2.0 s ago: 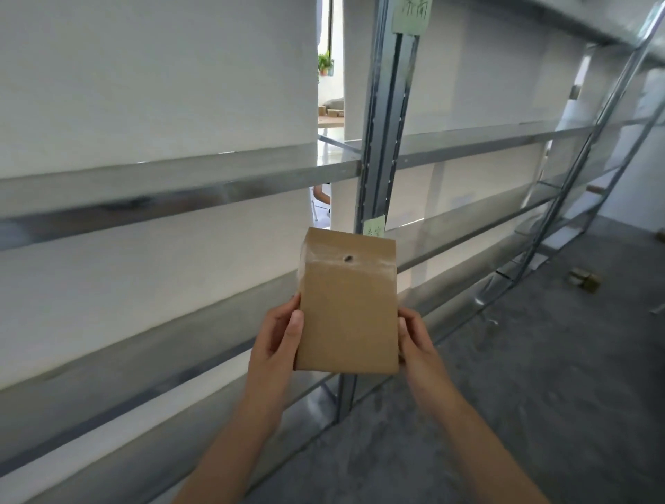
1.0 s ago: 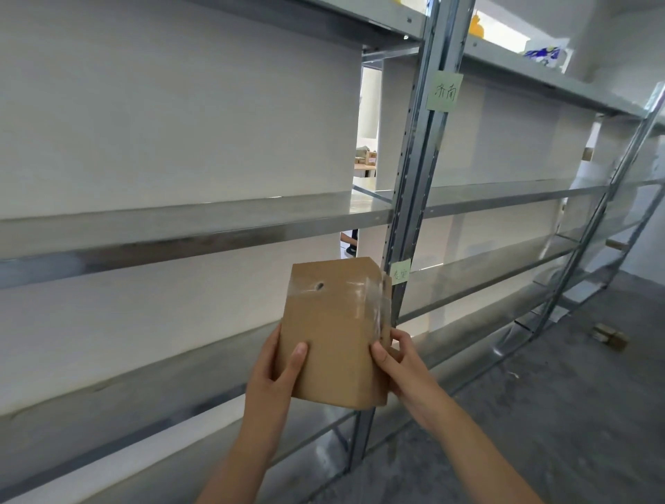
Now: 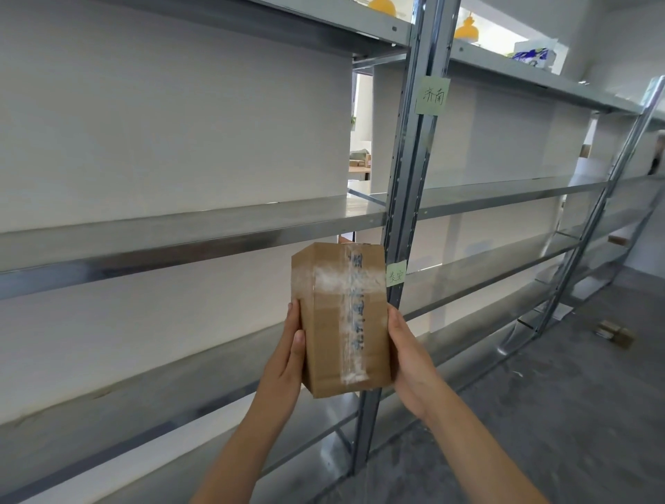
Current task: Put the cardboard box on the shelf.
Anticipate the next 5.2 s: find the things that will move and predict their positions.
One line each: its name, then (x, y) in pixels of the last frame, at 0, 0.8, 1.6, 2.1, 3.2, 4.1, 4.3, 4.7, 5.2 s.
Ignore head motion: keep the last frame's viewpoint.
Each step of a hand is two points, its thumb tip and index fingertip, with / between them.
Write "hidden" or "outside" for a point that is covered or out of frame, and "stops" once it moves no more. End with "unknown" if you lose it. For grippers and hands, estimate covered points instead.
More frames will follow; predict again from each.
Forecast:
taped cardboard box with green note: (343, 319) (325, 336) (315, 323) (302, 320) (313, 332) (322, 325) (317, 325) (299, 323) (297, 319)
left hand: (301, 331)/(296, 297) (278, 340)/(286, 315) (275, 369)/(274, 331) (249, 340)/(269, 342) (264, 354)/(265, 316) (272, 357)/(272, 340) (265, 355)/(271, 350) (263, 357)/(273, 353) (259, 356)/(270, 342)
right hand: (386, 311)/(366, 304) (365, 332)/(351, 315) (349, 335)/(343, 309) (339, 350)/(337, 316) (344, 327)/(332, 310) (352, 341)/(345, 321) (353, 338)/(345, 319) (336, 350)/(337, 320) (327, 337)/(342, 300)

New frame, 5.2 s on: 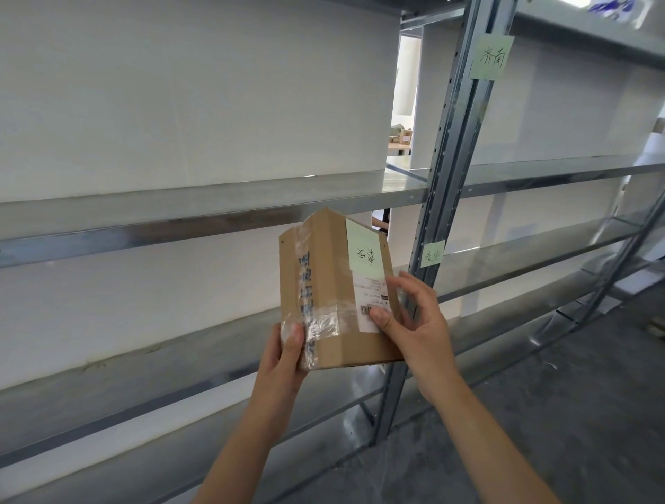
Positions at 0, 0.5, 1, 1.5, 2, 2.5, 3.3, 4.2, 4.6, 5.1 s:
taped cardboard box with green note: (339, 291) (348, 292) (343, 295) (343, 328) (340, 299) (348, 296) (360, 314) (364, 296) (345, 260) (304, 248)
left hand: (303, 325)/(310, 312) (301, 325)/(292, 290) (295, 313)/(294, 296) (335, 385)/(265, 295) (337, 351)/(271, 297) (275, 311)/(280, 310) (346, 389)/(296, 287) (292, 293)/(308, 300) (272, 274)/(302, 268) (237, 267)/(246, 243)
right hand: (371, 310)/(385, 276) (366, 310)/(392, 268) (374, 309)/(386, 278) (382, 314)/(375, 280) (381, 282)/(385, 251) (393, 271)/(426, 284) (419, 264)/(425, 245) (416, 270)/(392, 275) (406, 224)/(390, 208) (361, 217)/(342, 206)

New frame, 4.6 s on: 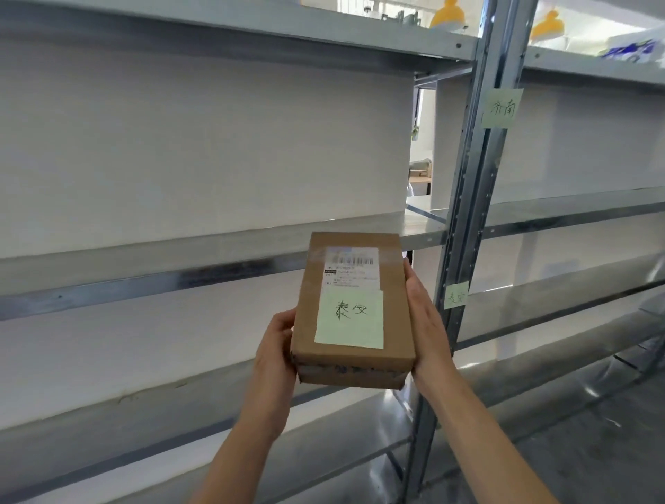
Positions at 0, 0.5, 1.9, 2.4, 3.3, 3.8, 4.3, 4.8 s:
taped cardboard box with green note: (353, 310) (313, 300) hidden hidden hidden hidden hidden hidden
left hand: (285, 322)/(313, 316) (250, 319)/(260, 294) unknown
right hand: (411, 277)/(398, 259) (367, 271)/(351, 258) unknown

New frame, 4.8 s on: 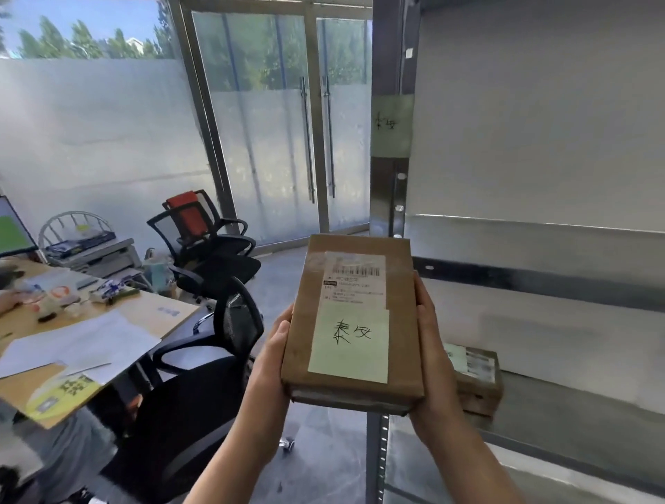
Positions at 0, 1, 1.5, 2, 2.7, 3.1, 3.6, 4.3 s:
taped cardboard box with green note: (353, 323) (369, 305) (411, 307) (492, 254) (512, 205) (496, 214) (489, 219) (489, 219)
left hand: (287, 325)/(312, 303) (318, 298)/(341, 285) (345, 298)/(372, 282) (407, 245)/(432, 226) (442, 184)/(472, 187) (440, 190)/(463, 196) (440, 196)/(454, 210) (441, 176)/(443, 165)
right hand: (420, 308)/(406, 275) (434, 286)/(424, 263) (485, 288)/(474, 266) (589, 233)/(577, 207) (574, 153)/(537, 166) (548, 172)/(521, 180) (539, 183)/(511, 193) (564, 184)/(557, 185)

